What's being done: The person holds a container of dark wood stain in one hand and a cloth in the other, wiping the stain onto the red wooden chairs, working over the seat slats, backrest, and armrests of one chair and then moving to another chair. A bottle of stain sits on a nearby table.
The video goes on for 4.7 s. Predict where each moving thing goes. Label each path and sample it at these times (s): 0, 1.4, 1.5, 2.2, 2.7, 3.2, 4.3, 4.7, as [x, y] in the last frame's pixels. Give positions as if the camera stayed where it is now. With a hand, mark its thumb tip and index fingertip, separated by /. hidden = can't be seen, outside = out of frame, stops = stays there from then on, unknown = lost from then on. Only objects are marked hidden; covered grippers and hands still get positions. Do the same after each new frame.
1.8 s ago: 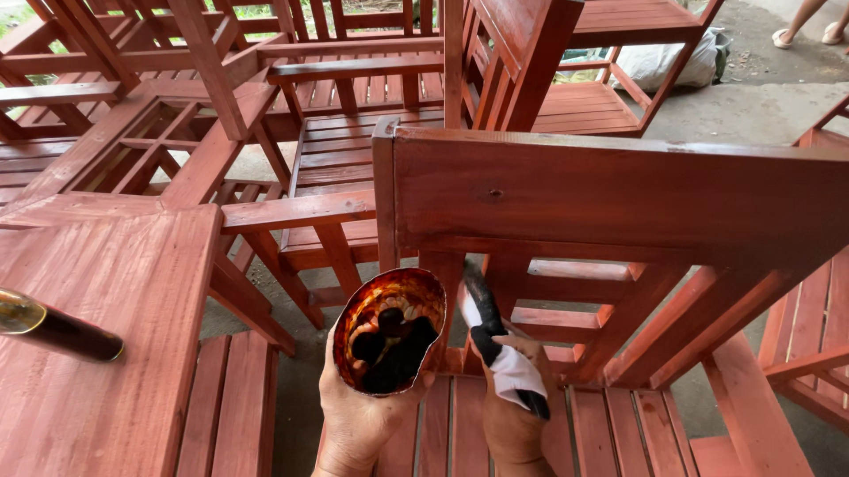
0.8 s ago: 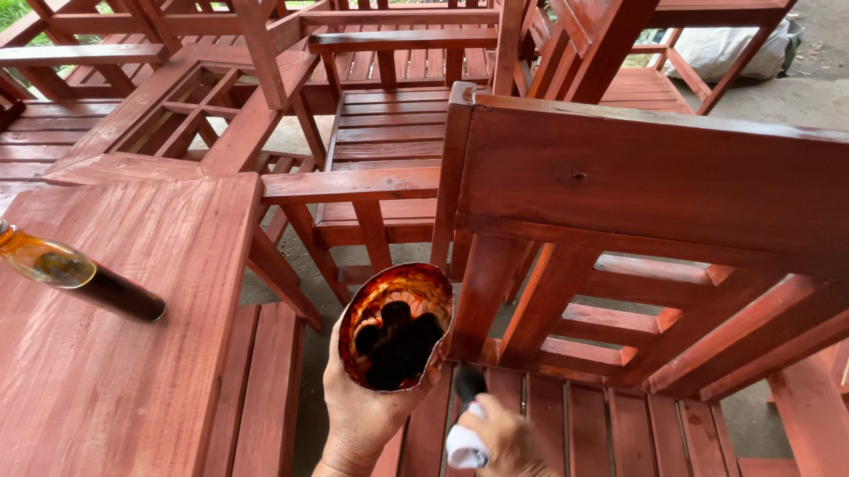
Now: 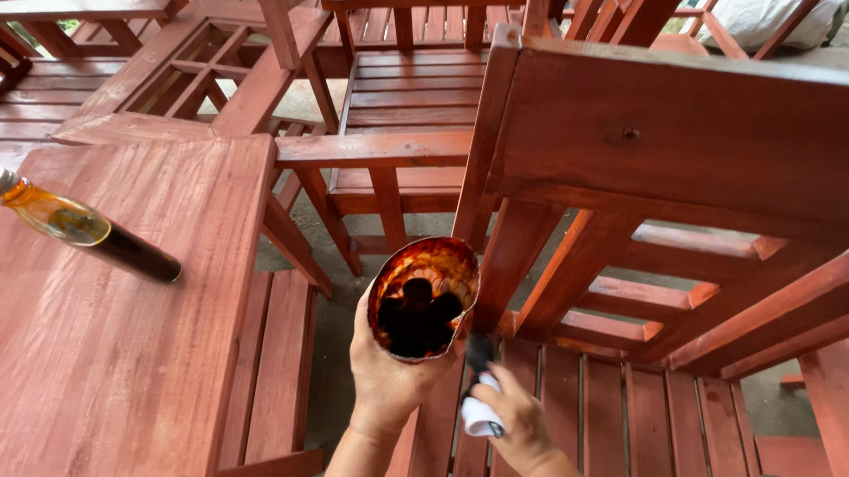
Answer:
cut plastic stain container: [423, 299] [503, 336] [507, 342] [460, 333] [411, 307] [424, 314] [492, 327] [490, 327]
cloth-wrapped brush: [483, 390] [661, 415] [673, 415] [665, 412] [492, 372] [453, 398] [589, 404] [558, 389]
left hand: [460, 341]/[398, 277] [552, 381]/[480, 319] [557, 386]/[482, 322] [500, 379]/[443, 316] [449, 352]/[392, 285] [460, 359]/[404, 287] [530, 370]/[476, 303] [524, 369]/[470, 305]
right hand: [476, 407]/[474, 391] [661, 432]/[657, 418] [676, 437]/[669, 417] [656, 421]/[652, 403] [493, 391]/[484, 372] [433, 395]/[439, 360] [585, 434]/[586, 418] [559, 423]/[558, 404]

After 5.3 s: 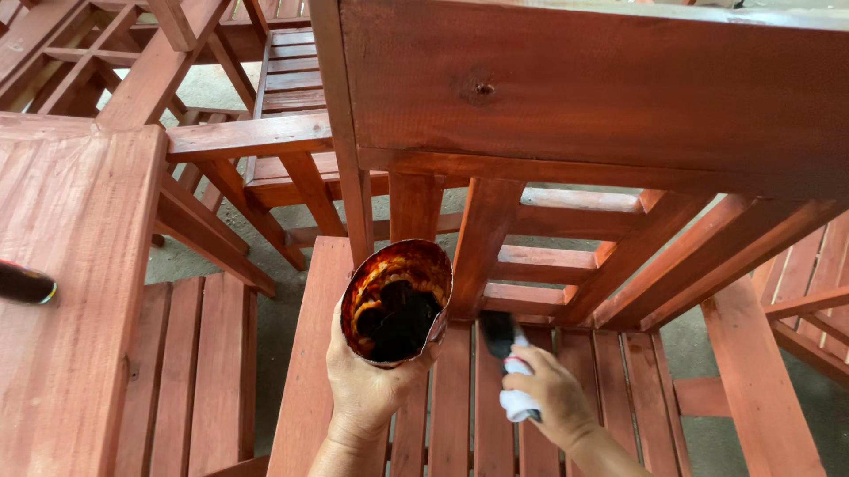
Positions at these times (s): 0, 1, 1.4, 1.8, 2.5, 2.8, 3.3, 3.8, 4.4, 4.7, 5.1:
cut plastic stain container: [395, 303] [332, 290] [322, 283] [343, 292] [449, 300] [467, 294] [483, 300] [479, 302] [487, 304] [503, 300] [516, 298]
cloth-wrapped brush: [511, 367] [459, 326] [421, 373] [418, 370] [624, 380] [658, 375] [660, 358] [653, 343] [668, 334] [729, 316] [813, 304]
left hand: [437, 337]/[378, 283] [373, 325]/[315, 278] [365, 322]/[307, 275] [382, 329]/[325, 275] [480, 342]/[424, 275] [498, 339]/[440, 268] [518, 339]/[457, 269] [511, 348]/[450, 273] [518, 349]/[461, 273] [535, 346]/[475, 267] [549, 351]/[484, 265]
right hand: [516, 395]/[509, 384] [454, 327]/[457, 321] [417, 385]/[415, 374] [416, 389]/[410, 373] [626, 393]/[622, 379] [655, 376]/[658, 362] [650, 355]/[657, 349] [648, 340]/[649, 333] [651, 329]/[666, 321] [720, 315]/[730, 308] [795, 309]/[819, 297]

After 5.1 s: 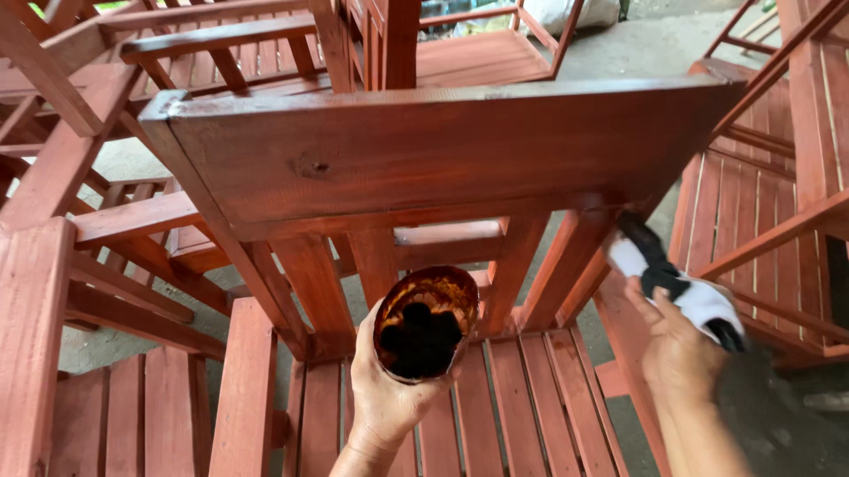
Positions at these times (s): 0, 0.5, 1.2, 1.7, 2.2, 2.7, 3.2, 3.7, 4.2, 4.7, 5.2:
cut plastic stain container: [424, 325] [427, 324] [403, 333] [348, 344] [340, 344] [335, 352] [333, 349] [327, 345] [326, 325] [323, 309] [318, 308]
cloth-wrapped brush: [670, 282] [594, 352] [549, 332] [428, 366] [528, 363] [414, 379] [502, 357] [466, 356] [479, 331] [508, 334] [519, 329]
left hand: [458, 367]/[394, 300] [459, 367]/[399, 299] [433, 369]/[373, 309] [384, 375]/[322, 329] [372, 380]/[307, 323] [368, 386]/[305, 330] [364, 391]/[305, 329] [361, 381]/[303, 325] [363, 367]/[300, 305] [358, 354]/[290, 287] [357, 354]/[292, 283]
right hand: [658, 289]/[673, 275] [588, 358]/[596, 346] [549, 351]/[546, 335] [424, 377]/[426, 369] [520, 356]/[525, 349] [410, 379]/[412, 372] [492, 352]/[499, 347] [462, 359]/[458, 349] [480, 336]/[479, 326] [506, 328]/[511, 320] [505, 336]/[511, 325]

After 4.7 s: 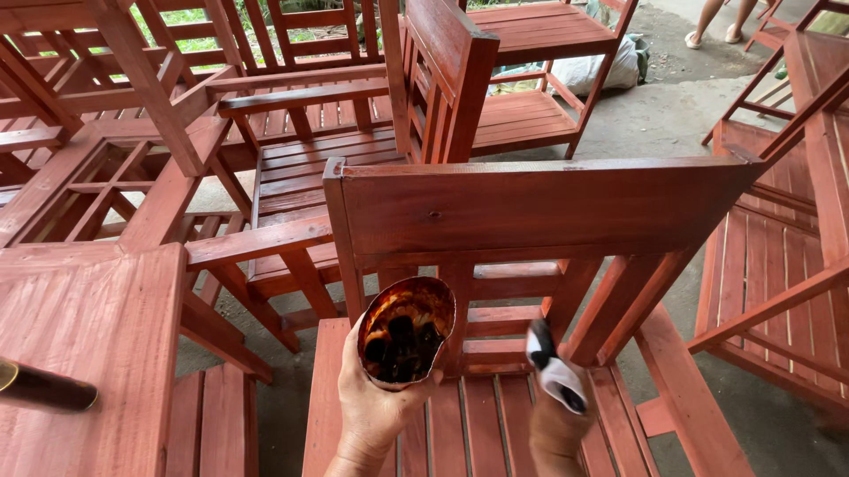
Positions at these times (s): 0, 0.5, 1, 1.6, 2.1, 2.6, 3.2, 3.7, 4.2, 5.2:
cut plastic stain container: [406, 333] [402, 332] [401, 328] [416, 325] [404, 313] [391, 311] [405, 290] [415, 295] [443, 343] [315, 414]
cloth-wrapped brush: [554, 368] [565, 364] [535, 340] [504, 348] [605, 334] [468, 376] [521, 301] [668, 274] [502, 365] [468, 357]
left hand: [435, 373]/[378, 313] [436, 373]/[380, 310] [433, 370]/[375, 308] [445, 368]/[386, 303] [435, 354]/[374, 289] [426, 350]/[365, 291] [439, 331]/[373, 270] [446, 336]/[382, 273] [481, 382]/[419, 307] [355, 441]/[299, 411]
right hand: [552, 362]/[557, 355] [552, 370]/[558, 360] [529, 360]/[532, 340] [499, 356]/[505, 351] [606, 337]/[609, 330] [458, 385]/[461, 370] [518, 306]/[517, 302] [657, 283]/[670, 269] [498, 380]/[493, 365] [479, 362]/[484, 347]

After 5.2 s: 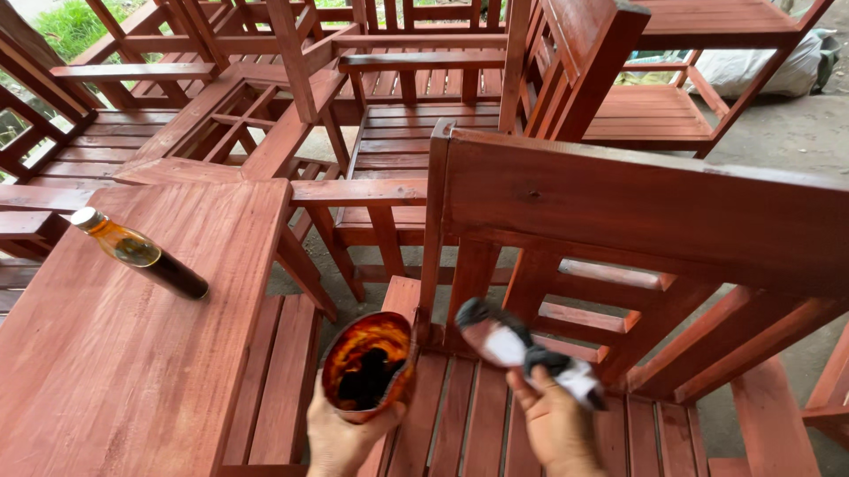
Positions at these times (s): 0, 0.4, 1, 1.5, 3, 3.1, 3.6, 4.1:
cut plastic stain container: [369, 366] [324, 379] [314, 405] [302, 448] outside outside outside outside
cloth-wrapped brush: [528, 355] [461, 350] [453, 404] outside outside outside outside outside
left hand: [400, 401]/[356, 358] [360, 411]/[328, 376] [351, 448]/[327, 405] outside/[309, 444] outside outside outside outside
right hand: [540, 364]/[548, 351] [455, 358]/[469, 346] [452, 413]/[461, 402] outside outside outside outside outside

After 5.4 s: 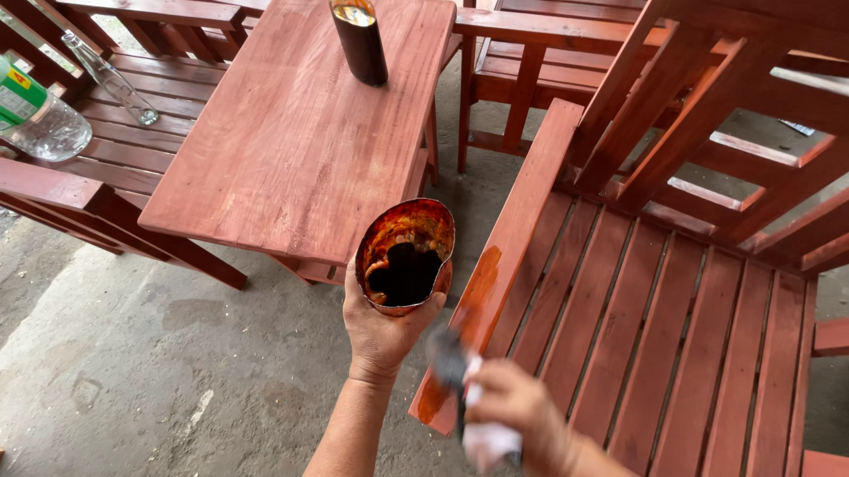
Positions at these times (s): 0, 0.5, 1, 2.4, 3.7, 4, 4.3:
cut plastic stain container: [405, 256] [414, 234] [475, 165] [493, 116] [482, 114] [482, 116] [476, 127]
cloth-wrapped brush: [468, 395] [507, 311] [540, 225] [546, 152] [535, 193] [534, 189] [537, 138]
left hand: [440, 291]/[383, 244] [446, 271]/[393, 220] [504, 199]/[448, 146] [522, 147]/[468, 99] [510, 140]/[459, 100] [512, 146]/[460, 103] [507, 155]/[454, 113]
right hand: [478, 435]/[474, 418] [503, 339]/[506, 334] [533, 245]/[537, 235] [534, 163]/[534, 162] [521, 221]/[526, 201] [526, 205]/[526, 197] [537, 141]/[537, 135]

